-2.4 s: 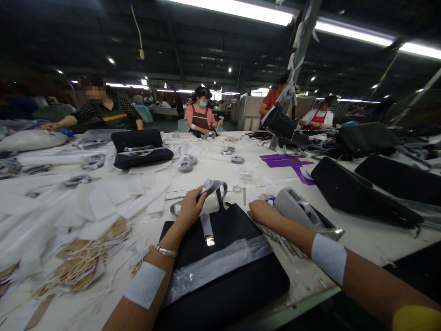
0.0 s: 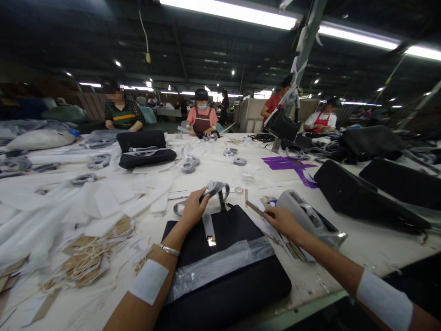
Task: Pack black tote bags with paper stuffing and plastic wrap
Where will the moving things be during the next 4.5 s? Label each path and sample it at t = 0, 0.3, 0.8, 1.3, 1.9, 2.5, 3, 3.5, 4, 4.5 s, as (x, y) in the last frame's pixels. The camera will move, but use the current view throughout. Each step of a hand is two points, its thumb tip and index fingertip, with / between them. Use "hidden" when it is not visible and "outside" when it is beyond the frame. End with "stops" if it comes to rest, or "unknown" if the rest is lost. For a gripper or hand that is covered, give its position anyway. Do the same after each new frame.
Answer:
coiled gray plastic-wrapped strap: (215, 188) (210, 185) (207, 183) (209, 183) (217, 186) (216, 186) (213, 186) (214, 186) stops
brown and white cardboard strip: (259, 211) (227, 199) (212, 197) (208, 195) (206, 185) (202, 186) (203, 191) (206, 191) stops
left hand: (209, 196)/(209, 188) (202, 188)/(204, 184) (197, 186)/(198, 183) (198, 186)/(199, 183) (205, 193)/(206, 187) (208, 191)/(195, 179) (206, 191)/(204, 187) (206, 194)/(207, 188) (207, 192)/(208, 186) (207, 192)/(210, 190)
right hand: (265, 214)/(264, 217) (234, 203)/(233, 203) (212, 197)/(212, 199) (209, 194)/(208, 197) (210, 195)/(206, 195) (210, 191)/(207, 197) (216, 188)/(209, 191) (209, 193)/(207, 191) stops

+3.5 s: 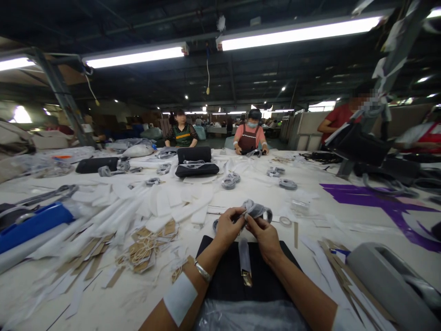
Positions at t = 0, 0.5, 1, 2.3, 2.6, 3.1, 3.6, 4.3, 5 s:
piece of clear tape: hidden hidden hidden hidden hidden outside (396, 324) (250, 215) hidden
right hand: (248, 217)/(246, 215) (249, 216)/(247, 215) (251, 215)/(249, 216) (435, 299)/(424, 281) outside outside outside/(397, 326) (251, 216)/(253, 225) (253, 220)/(252, 219)

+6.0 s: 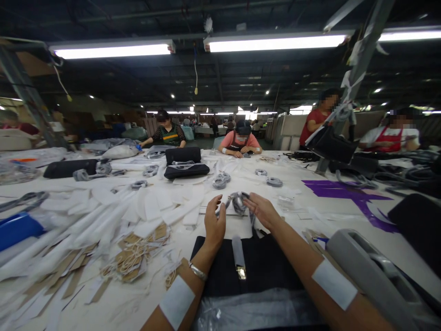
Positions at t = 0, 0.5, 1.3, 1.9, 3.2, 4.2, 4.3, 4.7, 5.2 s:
coiled gray plastic-wrapped strap: (238, 202) (232, 207) (236, 206) (235, 206) (238, 207) (246, 206) stops
brown hang tag with string: hidden hidden hidden (148, 244) (151, 216) (230, 224) (235, 206) (221, 221) (218, 222)
left hand: (223, 205)/(222, 196) (230, 226)/(224, 216) (189, 213)/(190, 210) (152, 239)/(151, 238) (159, 190)/(153, 193) (241, 189)/(239, 187) (243, 186)/(242, 183) (215, 232)/(211, 232) (220, 224)/(220, 221)
right hand: (247, 195)/(247, 195) (240, 206)/(237, 202) (236, 206)/(233, 203) (233, 209)/(229, 207) (232, 209)/(227, 207) (229, 213)/(228, 192) (232, 206)/(227, 196) (231, 211)/(231, 222) (228, 218)/(229, 230)

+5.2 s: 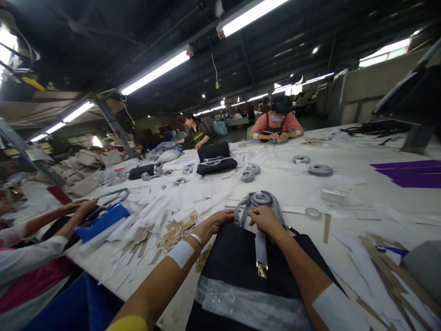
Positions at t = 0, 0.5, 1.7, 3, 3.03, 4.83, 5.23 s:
brown hang tag with string: (240, 216) (243, 219) (240, 212) (219, 215) (219, 216) (215, 229) (215, 229)
left hand: (241, 217)/(242, 215) (233, 219)/(232, 219) (224, 222)/(218, 227) (220, 215)/(218, 212) (217, 215)/(216, 212) (153, 267)/(166, 253) (183, 231)/(189, 226)
right hand: (249, 212)/(250, 224) (244, 227)/(239, 218) (243, 209)/(241, 210) (245, 210)/(244, 214) (245, 210)/(244, 214) unknown

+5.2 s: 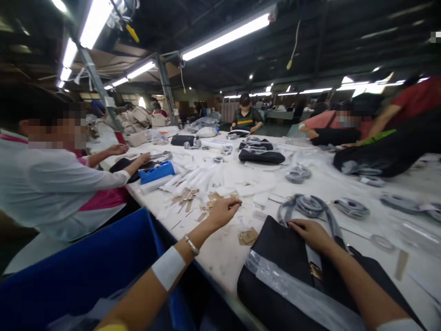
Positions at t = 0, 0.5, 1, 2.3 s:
white foam strip: hidden (257, 186) (306, 200) outside
black tote bag with metal clasp: (307, 283) (307, 283) (307, 283) (320, 302)
left hand: (239, 206)/(242, 203) (252, 191)/(250, 183) (289, 192)/(298, 192) (422, 278)/(409, 276)
right hand: (290, 224)/(286, 225) (292, 219)/(287, 218) (322, 205)/(319, 195) outside

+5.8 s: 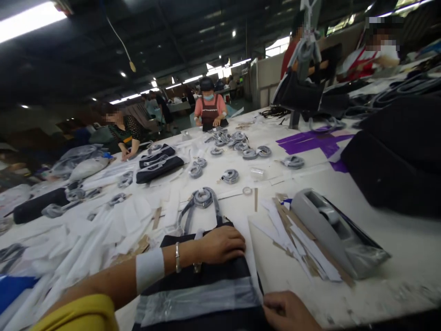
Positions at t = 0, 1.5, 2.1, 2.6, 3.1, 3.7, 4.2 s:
white foam strip: (249, 253) (270, 264) (271, 266) (269, 260) (268, 261) (278, 275) (270, 269)
black tote bag with metal clasp: (200, 290) (223, 282) (226, 280) (227, 276) (226, 275) (227, 275) (231, 273)
left hand: (244, 255)/(244, 253) (256, 229)/(258, 228) (257, 231)/(259, 230) (258, 228)/(260, 230) (256, 227)/(258, 226) (261, 243)/(266, 239) (258, 242)/(264, 243)

